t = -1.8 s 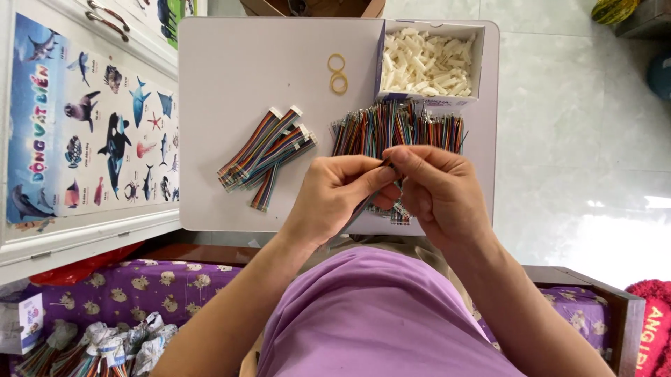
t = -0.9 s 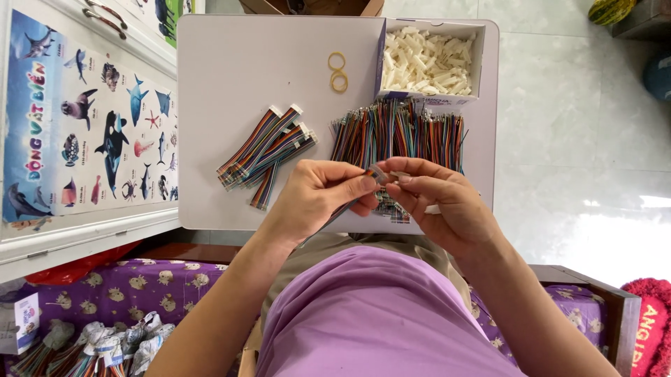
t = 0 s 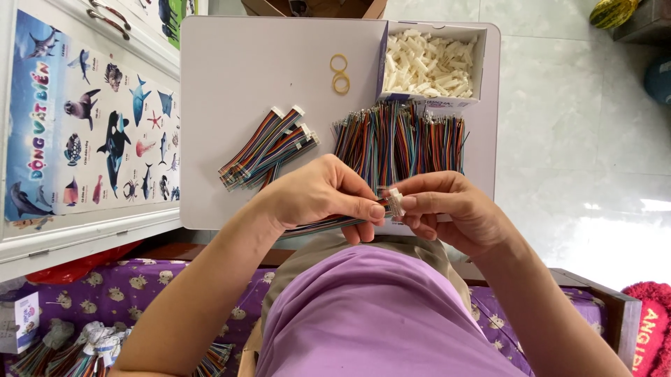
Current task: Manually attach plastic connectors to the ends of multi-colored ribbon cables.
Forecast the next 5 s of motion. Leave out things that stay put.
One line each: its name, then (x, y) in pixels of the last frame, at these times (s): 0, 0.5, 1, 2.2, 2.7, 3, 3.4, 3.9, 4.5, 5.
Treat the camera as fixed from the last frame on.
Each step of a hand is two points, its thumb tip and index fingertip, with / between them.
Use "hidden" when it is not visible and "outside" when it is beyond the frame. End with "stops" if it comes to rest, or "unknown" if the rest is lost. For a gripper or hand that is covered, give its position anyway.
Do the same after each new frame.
multi-colored ribbon cable: (333, 221) (334, 219) (334, 219) (352, 190) (359, 189) (360, 192) (356, 202) (369, 194) (380, 176) (384, 174)
white plastic connector: (395, 202) (395, 204) (392, 197) (387, 181) (387, 178) (383, 179) (384, 184) (384, 187) (392, 170) (394, 166)
left hand: (380, 210)/(377, 219) (381, 209)/(376, 219) (379, 209)/(375, 218) (375, 196)/(365, 205) (380, 198)/(367, 207) (378, 202)/(370, 211) (374, 191)/(376, 202) (374, 191)/(375, 201) (374, 195)/(373, 186) (377, 193)/(372, 186)
right hand: (409, 199)/(394, 193) (409, 201)/(390, 189) (402, 200)/(389, 187) (392, 185)/(385, 177) (392, 181)/(386, 175) (390, 183)/(385, 175) (391, 187)/(384, 179) (386, 190)/(380, 184) (398, 169)/(391, 167) (404, 165)/(396, 161)

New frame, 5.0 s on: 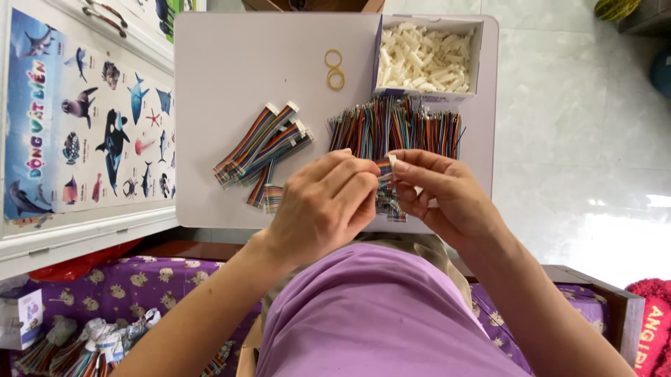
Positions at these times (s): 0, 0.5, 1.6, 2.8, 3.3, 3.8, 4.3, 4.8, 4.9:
multi-colored ribbon cable: (382, 170) (383, 167) (285, 189) (252, 126) stops
white plastic connector: (393, 161) (395, 162) (387, 164) (294, 108) stops
multi-colored ribbon cable: hidden hidden hidden hidden (376, 146) (357, 149) (354, 135) (349, 157) (356, 168)
left hand: (375, 189)/(370, 182) (376, 188)/(373, 176) (374, 184)/(372, 173) (357, 192)/(369, 165) (372, 190)/(377, 177) (374, 168)/(384, 169) (382, 182)/(394, 178) (335, 104)/(353, 103) (343, 109)/(360, 106)
right hand: (403, 160)/(394, 156) (407, 163)/(396, 156) (400, 165)/(390, 158) (400, 168)/(389, 170) (394, 174)/(386, 187) (379, 213)/(369, 221) (386, 199)/(375, 208) (376, 224)/(366, 230) (381, 223)/(369, 229)

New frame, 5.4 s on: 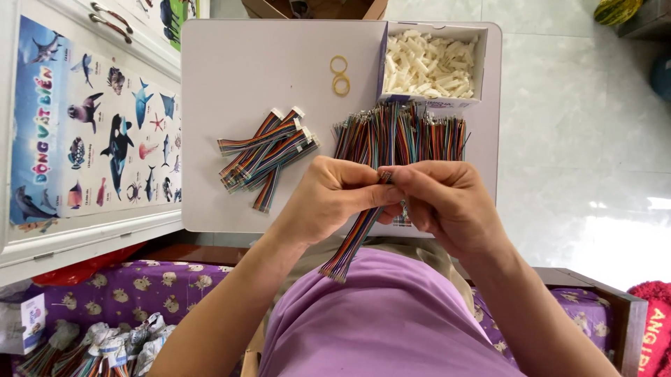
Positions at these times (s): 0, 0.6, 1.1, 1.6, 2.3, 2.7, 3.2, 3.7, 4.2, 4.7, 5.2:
multi-colored ribbon cable: (360, 227) (362, 226) (349, 219) (336, 214) hidden hidden (386, 215) (359, 232) (335, 232) stops
white plastic connector: hidden hidden hidden (412, 192) (430, 175) (416, 171) (383, 200) (387, 204) (396, 214) stops
left hand: (393, 189)/(398, 192) (397, 190)/(399, 194) (383, 180)/(394, 185) (373, 178)/(383, 184) (400, 235)/(412, 226) (371, 240)/(383, 233) (373, 225)/(384, 225) (383, 214)/(393, 218) (381, 221)/(379, 233) stops
right hand: (410, 167)/(389, 178) (412, 165)/(393, 175) (413, 161)/(384, 166) (421, 167)/(398, 150) (423, 175)/(419, 162) (420, 175)/(403, 162) (406, 196)/(384, 188) (401, 214)/(385, 200) (412, 209)/(395, 200) stops

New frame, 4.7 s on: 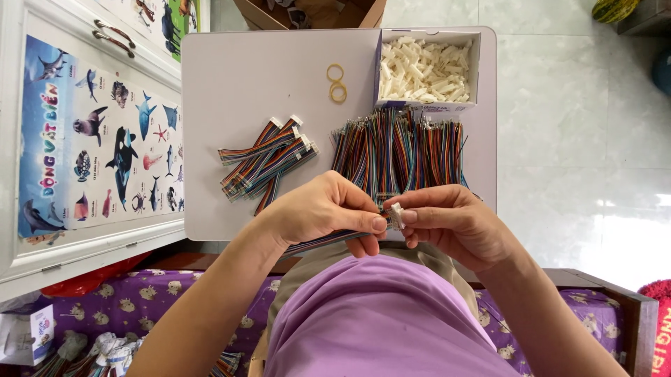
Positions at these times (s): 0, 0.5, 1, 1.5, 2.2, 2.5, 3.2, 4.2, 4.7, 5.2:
multi-colored ribbon cable: (335, 237) (334, 235) (334, 236) (334, 232) (375, 209) (346, 230) (357, 204) (284, 137) stops
white plastic connector: (396, 216) (395, 216) (393, 212) (394, 215) (390, 209) (385, 203) (387, 196) (316, 111) stops
multi-colored ribbon cable: hidden hidden hidden hidden hidden hidden hidden hidden (366, 161) (382, 123)
left hand: (381, 222)/(379, 234) (380, 223)/(377, 234) (382, 222)/(381, 230) (381, 221)/(379, 229) (382, 220)/(381, 224) (378, 213)/(382, 223) (370, 209)/(360, 217) (335, 203)/(328, 197) (327, 150)/(362, 169) (392, 159)/(402, 157)
right hand: (413, 212)/(397, 202) (410, 213)/(394, 203) (403, 209)/(390, 202) (406, 212)/(393, 204) (397, 210)/(388, 204) (390, 207)/(384, 204) (392, 199)/(385, 195) (399, 184)/(384, 184) (401, 189)/(392, 201) (397, 179)/(395, 190)

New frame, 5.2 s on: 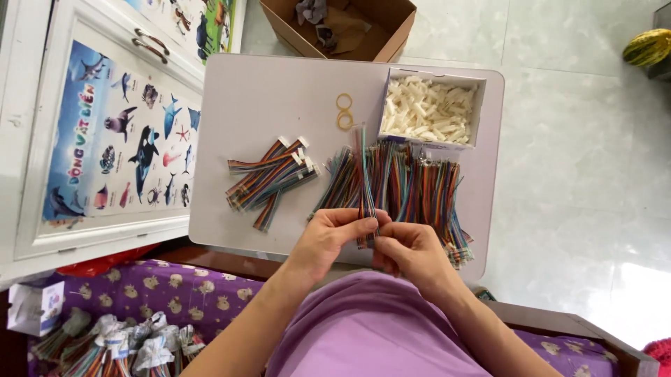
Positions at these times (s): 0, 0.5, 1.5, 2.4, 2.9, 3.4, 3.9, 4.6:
multi-colored ribbon cable: (365, 186) (349, 185) (367, 250) (373, 219) (347, 256) (339, 252) stops
left hand: (372, 224)/(383, 220) (350, 173)/(363, 174) (389, 214)/(397, 214) (378, 223)/(386, 221) (384, 230)/(390, 235) (384, 231)/(385, 241) stops
right hand: (378, 240)/(375, 250) (378, 237)/(376, 249) (395, 178)/(372, 194) (398, 211)/(379, 202) (404, 215)/(392, 211) (412, 213)/(396, 209) (410, 216)/(395, 210) (394, 218)/(386, 213)

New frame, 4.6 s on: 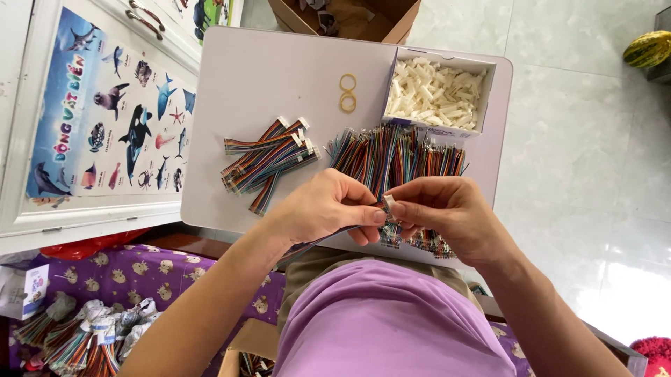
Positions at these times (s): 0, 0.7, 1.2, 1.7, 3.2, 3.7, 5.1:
multi-colored ribbon cable: (333, 234) (370, 207) (373, 192) (302, 197) (270, 156) hidden hidden
white plastic connector: (390, 205) (381, 202) (384, 190) (391, 184) hidden hidden hidden
multi-colored ribbon cable: hidden hidden hidden hidden (331, 153) (334, 127) (347, 193)
left hand: (382, 213)/(381, 222) (374, 212)/(370, 226) (370, 198)/(364, 201) (372, 202)/(365, 199) (313, 170)/(311, 170) (310, 146)/(310, 139) (351, 142)/(364, 143)
right hand: (396, 204)/(388, 198) (384, 207)/(380, 202) (391, 192)/(384, 190) (398, 183)/(391, 182) (438, 49)/(432, 60) (442, 67)/(433, 81) (387, 212)/(374, 215)

